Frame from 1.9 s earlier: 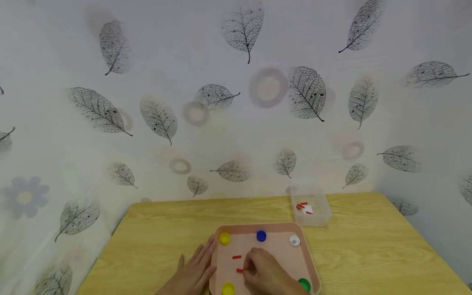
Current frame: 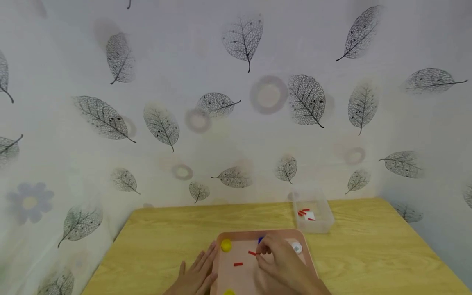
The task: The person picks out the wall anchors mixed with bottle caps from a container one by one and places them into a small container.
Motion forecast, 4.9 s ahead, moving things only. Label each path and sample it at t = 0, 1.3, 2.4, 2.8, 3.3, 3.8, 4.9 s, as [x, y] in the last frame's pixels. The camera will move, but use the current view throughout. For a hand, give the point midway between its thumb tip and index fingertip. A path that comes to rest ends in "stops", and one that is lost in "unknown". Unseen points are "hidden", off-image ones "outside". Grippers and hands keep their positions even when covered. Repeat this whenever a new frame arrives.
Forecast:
red plastic wall anchor: [252, 253] [276, 220] [301, 206] [308, 206] [311, 207] [310, 209] hidden
right hand: [257, 257] [279, 225] [305, 211] [313, 211] stops

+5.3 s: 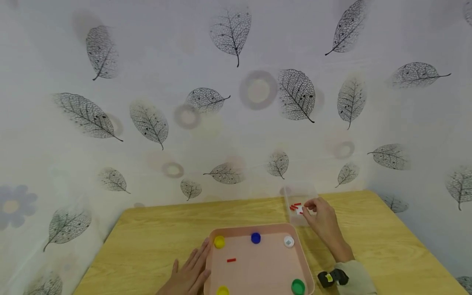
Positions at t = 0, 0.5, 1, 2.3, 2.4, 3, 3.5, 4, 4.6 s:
right hand: [305, 209] [303, 205] [290, 208] [239, 249] [239, 252] [237, 258] stops

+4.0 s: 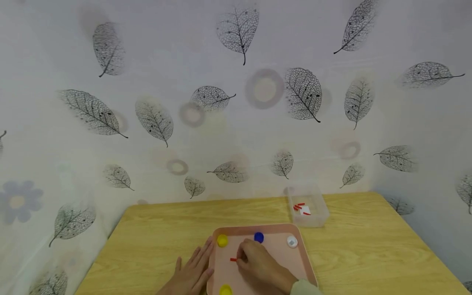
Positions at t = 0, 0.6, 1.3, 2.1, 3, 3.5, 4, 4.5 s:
red plastic wall anchor: [234, 260] [236, 256] [245, 243] [261, 223] [282, 210] [296, 203] [303, 203] [307, 203]
right hand: [237, 262] [238, 260] [248, 247] [264, 229] [285, 214] [301, 209] [308, 207] [312, 208]

